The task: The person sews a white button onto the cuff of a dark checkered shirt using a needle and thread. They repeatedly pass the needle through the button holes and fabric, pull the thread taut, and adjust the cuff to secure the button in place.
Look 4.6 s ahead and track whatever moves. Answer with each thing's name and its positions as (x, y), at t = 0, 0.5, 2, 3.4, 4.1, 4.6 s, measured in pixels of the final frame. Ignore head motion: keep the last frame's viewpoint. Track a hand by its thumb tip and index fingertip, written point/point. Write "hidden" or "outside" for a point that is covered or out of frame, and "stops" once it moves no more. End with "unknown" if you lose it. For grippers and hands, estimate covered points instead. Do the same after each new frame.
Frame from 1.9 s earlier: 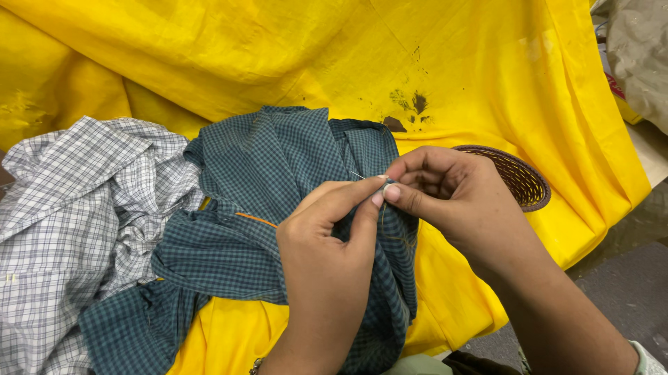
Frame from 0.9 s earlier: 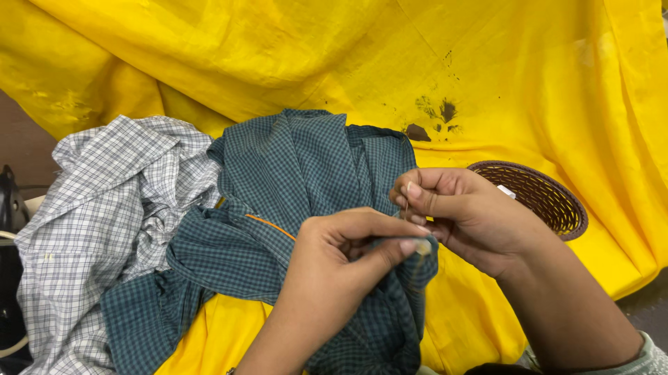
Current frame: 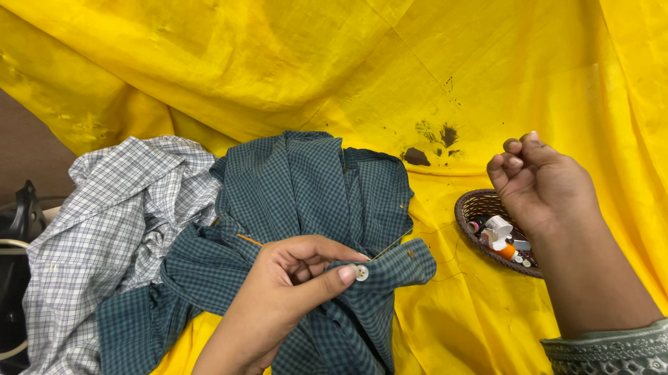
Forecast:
dark teal checkered shirt: (287, 221) (290, 215) (285, 223) (324, 229) (326, 236) (336, 241)
white button: (360, 273) (352, 254) (391, 248) (392, 120) (397, 134) (410, 135)
sewing needle with thread: (525, 139) (540, 144) (386, 221) hidden hidden hidden
left hand: (354, 273)/(364, 261) (351, 259)/(351, 247) (388, 246)/(376, 241) (381, 107)/(386, 110) (382, 125)/(392, 123) (387, 127)/(401, 125)
right hand: (529, 139)/(526, 141) (546, 141)/(543, 146) (393, 212)/(393, 219) (401, 148)/(368, 138) (417, 152)/(377, 138) (418, 164)/(369, 137)

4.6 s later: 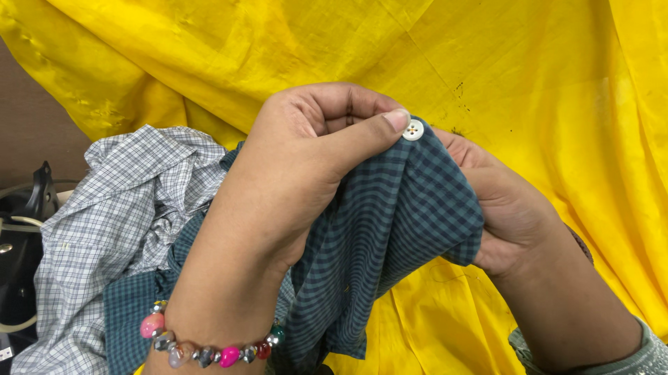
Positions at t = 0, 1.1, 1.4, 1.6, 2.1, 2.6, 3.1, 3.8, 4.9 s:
dark teal checkered shirt: (344, 224) (261, 201) (261, 198) (264, 200) (256, 201) (272, 200) (291, 198) (262, 196) (253, 212)
white button: (413, 129) (409, 121) (415, 117) (420, 123) (432, 127) (437, 134) (427, 148) (362, 192) (326, 233)
sewing needle with thread: hidden hidden hidden hidden hidden (434, 131) (422, 148) (369, 188) (369, 192)
left hand: (394, 120)/(405, 122) (399, 128)/(416, 118) (404, 126)/(423, 117) (413, 129)/(430, 116) (429, 136)/(437, 117) (445, 139)/(443, 117) (431, 155)/(419, 139) (362, 197)/(360, 188) (327, 237)/(327, 229)
right hand: (420, 159)/(376, 135) (425, 155)/(386, 155) (428, 152)/(388, 153) (433, 147)/(396, 153) (436, 154)/(397, 154) (436, 155)/(404, 154) (454, 143)/(436, 147) (391, 187)/(385, 164) (371, 191)/(366, 192)

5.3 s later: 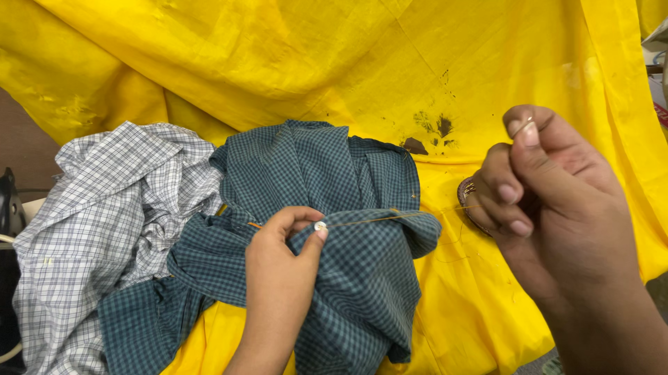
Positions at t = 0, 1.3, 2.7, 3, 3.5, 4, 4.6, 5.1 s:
dark teal checkered shirt: (292, 198) (296, 193) (284, 208) (282, 212) (292, 213) (313, 202) (355, 203) (376, 197)
white button: (320, 226) (341, 214) (455, 102) (449, 108) (445, 136) hidden hidden hidden
sewing needle with thread: (525, 124) (622, 104) (465, 98) (464, 114) (452, 142) (437, 202) (454, 195) (444, 191)
left hand: (324, 231)/(320, 219) (344, 220)/(344, 206) (458, 114)/(448, 89) (453, 118)/(444, 91) (444, 142)/(444, 118) (439, 201)/(439, 210) (461, 216)/(466, 189) (451, 205)/(455, 190)
right hand: (525, 130)/(517, 136) (611, 114)/(619, 117) (489, 115)/(477, 103) (486, 125)/(477, 112) (473, 142)/(464, 137) (448, 208)/(453, 211) (454, 209)/(454, 211) (460, 206)/(449, 193)

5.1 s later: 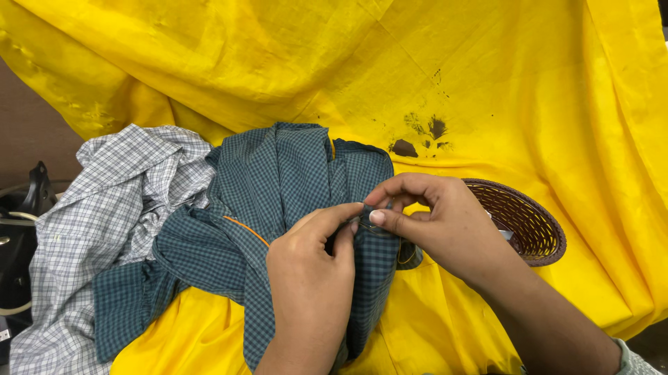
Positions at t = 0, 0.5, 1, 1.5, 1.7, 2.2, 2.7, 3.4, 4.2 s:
dark teal checkered shirt: (273, 210) (275, 208) (275, 202) (273, 195) (271, 193) (269, 192) (270, 194) (270, 184) (249, 180)
white button: hidden (362, 222) (368, 217) (373, 220) (373, 220) (359, 218) (354, 216) (315, 213) (325, 217)
sewing needle with thread: (363, 205) (366, 209) (371, 203) (374, 205) (372, 207) (358, 203) (356, 206) (442, 161) (416, 158)
left hand: (351, 220)/(357, 205) (360, 224)/(362, 205) (368, 218)/(372, 199) (369, 224)/(374, 205) (368, 224)/(372, 204) (355, 218)/(357, 204) (352, 217)/(352, 204) (310, 214)/(311, 200) (318, 221)/(320, 201)
right hand: (374, 221)/(372, 207) (374, 224)/(366, 208) (374, 217)/(368, 209) (378, 201)/(367, 208) (375, 207)/(365, 215) (360, 210)/(352, 213) (356, 213)/(353, 214) (446, 164)/(442, 163) (422, 162)/(416, 166)

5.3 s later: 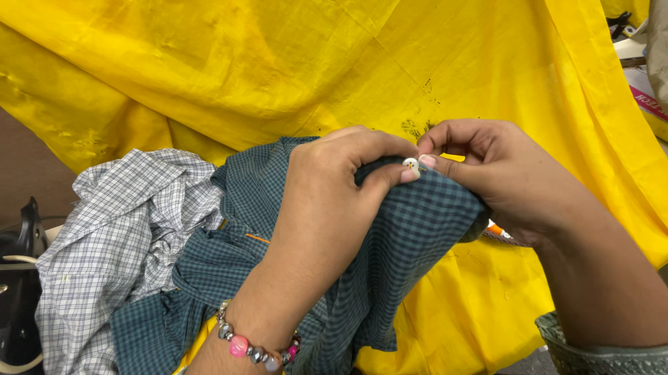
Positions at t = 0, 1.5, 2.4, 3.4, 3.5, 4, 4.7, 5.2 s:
dark teal checkered shirt: (263, 214) (261, 213) (264, 217) (279, 224) (277, 221) (280, 215) (283, 222) (282, 225)
white button: (410, 165) (437, 144) (405, 163) (365, 241) (352, 239) (321, 236) (354, 248) (348, 250)
sewing needle with thread: (421, 154) hidden (414, 149) (426, 161) (433, 156) (493, 126) (375, 234) (412, 191)
left hand: (413, 168)/(413, 151) (430, 153)/(431, 134) (408, 171)/(403, 154) (368, 245)/(363, 238) (356, 243)/(353, 236) (327, 240)/(326, 227) (353, 254)/(349, 225) (349, 255)/(350, 227)
right hand: (428, 161)/(418, 163) (425, 163)/(389, 157) (430, 144)/(415, 140) (439, 150)/(432, 153) (447, 145)/(438, 147) (495, 145)/(489, 128) (376, 238)/(377, 237) (422, 191)/(418, 190)

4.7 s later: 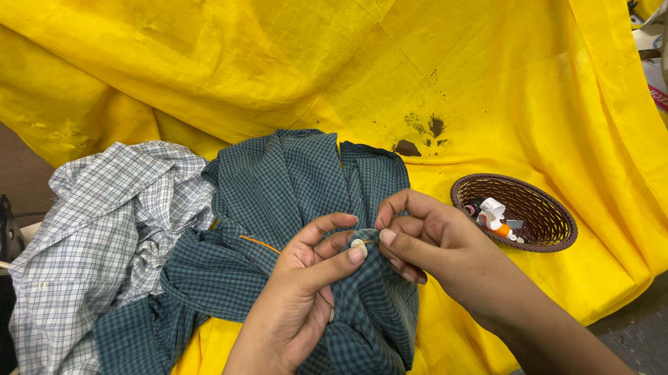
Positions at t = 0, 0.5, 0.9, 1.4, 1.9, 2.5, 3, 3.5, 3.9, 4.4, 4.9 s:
dark teal checkered shirt: (282, 217) (281, 220) (281, 218) (279, 213) (340, 253) (359, 259) (240, 233) (251, 225) (239, 208) (238, 216) (257, 213)
white button: (358, 245) (351, 247) (353, 245) (352, 228) (360, 153) (374, 154) (384, 180) (370, 186) (361, 191) hidden hidden
sewing needle with thread: (381, 231) (421, 185) (433, 177) (403, 198) (392, 146) (385, 160) (392, 181) (399, 185) (375, 193) (371, 195) (379, 196)
left hand: (357, 251)/(352, 220) (352, 253)/(353, 221) (351, 250)/(348, 228) (355, 233)/(358, 216) (368, 166)/(358, 136) (380, 167)/(366, 132) (385, 184)/(384, 158) (381, 197)/(389, 177) (351, 189)/(353, 179) (355, 199)/(356, 187) (367, 206)/(370, 192)
right hand: (382, 235)/(382, 234) (432, 186)/(427, 184) (438, 188)/(434, 180) (414, 212)/(404, 198) (413, 164)/(407, 150) (408, 174)/(403, 158) (407, 189)/(410, 177) (397, 190)/(403, 195) (388, 190)/(381, 185) (377, 203)/(373, 179) (380, 203)/(368, 199)

